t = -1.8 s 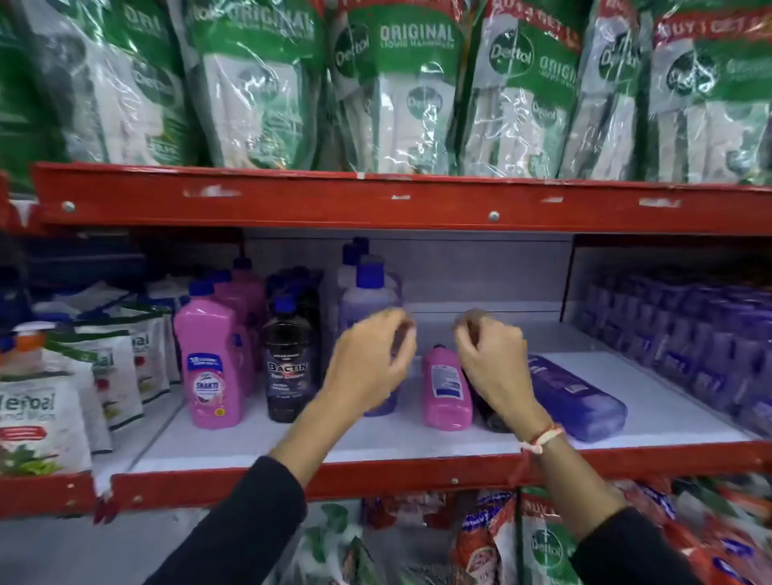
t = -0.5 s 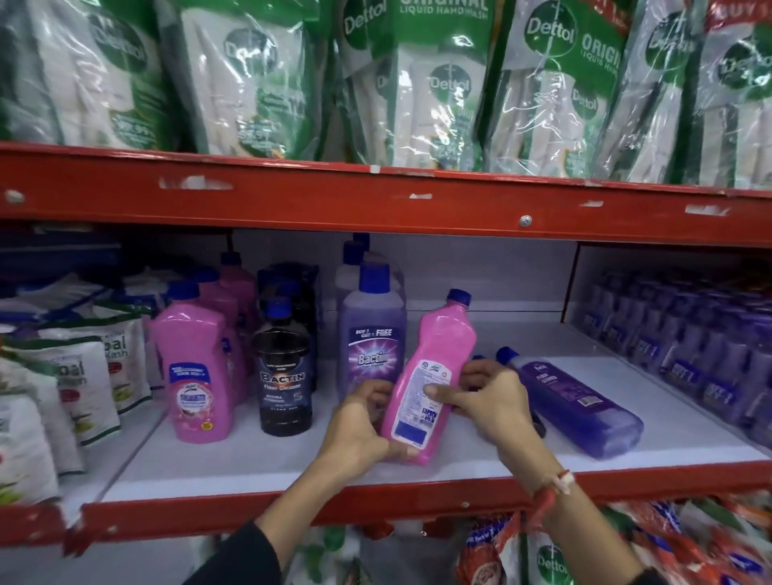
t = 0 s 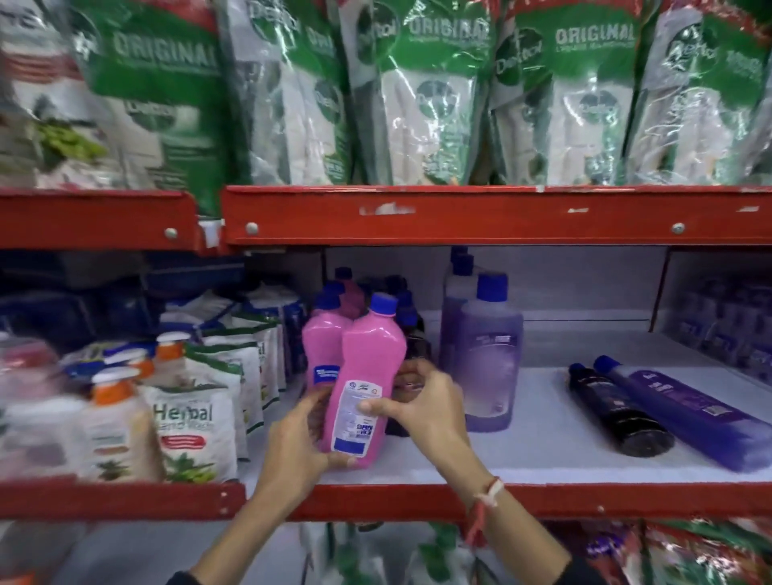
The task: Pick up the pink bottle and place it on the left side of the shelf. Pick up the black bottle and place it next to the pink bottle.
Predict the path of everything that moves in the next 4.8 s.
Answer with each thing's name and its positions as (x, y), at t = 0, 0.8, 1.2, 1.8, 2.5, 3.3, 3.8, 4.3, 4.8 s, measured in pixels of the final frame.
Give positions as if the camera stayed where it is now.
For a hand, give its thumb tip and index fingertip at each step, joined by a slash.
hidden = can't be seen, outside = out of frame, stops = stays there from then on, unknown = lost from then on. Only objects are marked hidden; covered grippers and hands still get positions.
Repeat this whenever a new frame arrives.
pink Shakti bottle with blue cap: (365, 381) (319, 397) (319, 396) (312, 395) stops
black Bactin bottle with blue cap: (619, 411) (619, 411) (619, 411) (619, 411) (613, 410) (548, 382) (420, 399) (422, 400) (408, 398)
left hand: (371, 470)/(343, 393) (294, 423)/(307, 433) (315, 447)/(294, 405) (320, 413)/(288, 369) (597, 399)/(576, 417) (551, 426)/(516, 385) (420, 440)/(392, 401) (424, 411)/(414, 423) (416, 439)/(376, 393)
right hand: (359, 406)/(390, 378) (306, 460)/(332, 404) (320, 456)/(336, 412) (348, 438)/(354, 405) (629, 404)/(630, 401) (568, 413)/(572, 372) (445, 405)/(446, 374) (409, 461)/(416, 383) (426, 448)/(415, 411)

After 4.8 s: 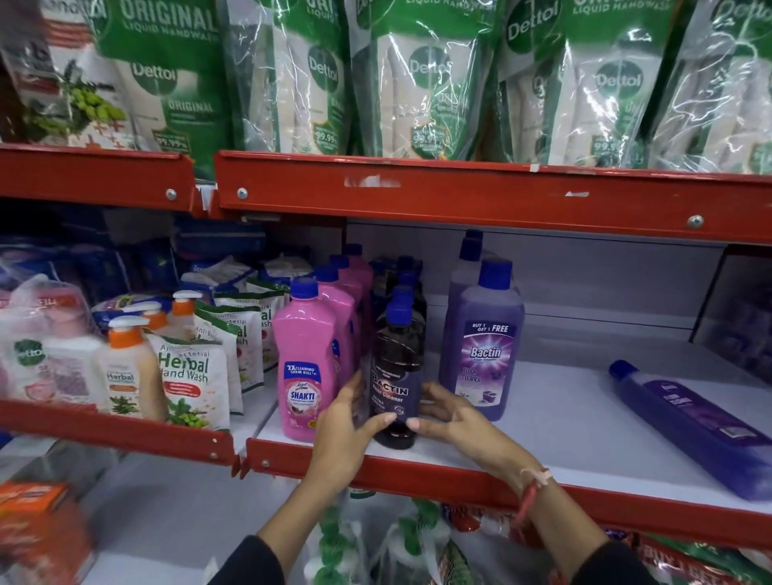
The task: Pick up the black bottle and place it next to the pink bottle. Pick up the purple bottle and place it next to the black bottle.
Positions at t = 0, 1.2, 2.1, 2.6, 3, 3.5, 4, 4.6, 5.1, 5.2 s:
purple Bactin bottle with blue cap: (700, 428) (700, 428) (645, 423) (524, 373) (479, 371) (489, 370) (486, 374) (486, 370) stops
left hand: (398, 417)/(367, 369) (584, 420)/(584, 420) (688, 416)/(651, 420) (550, 409)/(507, 344) (486, 403)/(448, 344) (501, 401)/(468, 386) (500, 409)/(459, 366) (503, 419)/(445, 369) (445, 434)/(440, 396) (384, 441)/(397, 416)
right hand: (408, 426)/(403, 390) (627, 397)/(617, 394) (690, 421)/(689, 441) (548, 415)/(556, 380) (496, 411)/(509, 373) (469, 464)/(505, 382) (487, 441)/(492, 391) (503, 428)/(503, 387) (529, 433)/(537, 409) (497, 441)/(494, 428)

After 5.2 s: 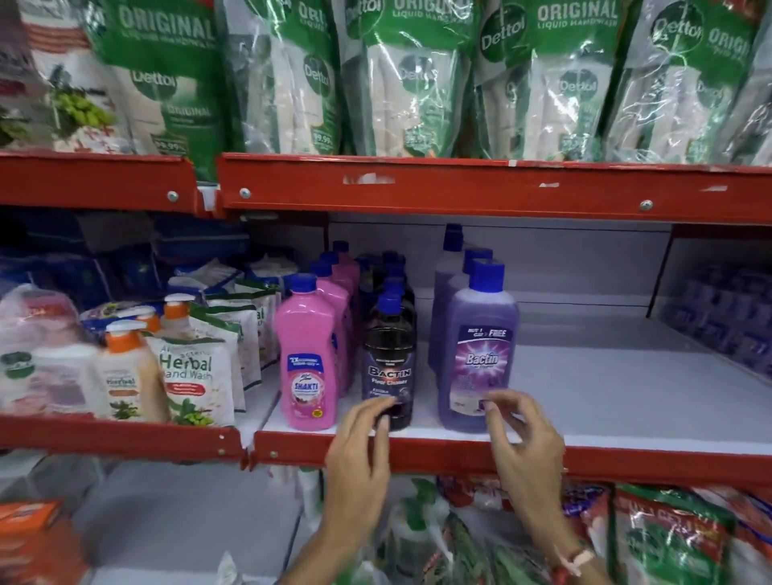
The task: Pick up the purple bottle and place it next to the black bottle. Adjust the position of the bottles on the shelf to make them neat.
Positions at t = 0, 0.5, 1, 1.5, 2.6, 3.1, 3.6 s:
left hand: (389, 418)/(399, 395) (274, 394)/(279, 378) (255, 404)/(272, 429) (309, 413)/(321, 390) (369, 420)/(356, 381) (481, 402)/(446, 362) (473, 400)/(439, 369)
right hand: (489, 410)/(486, 399) (325, 422)/(331, 378) (318, 421)/(313, 392) (401, 413)/(400, 392) (394, 412)/(409, 378) (514, 398)/(513, 385) (504, 404)/(509, 375)

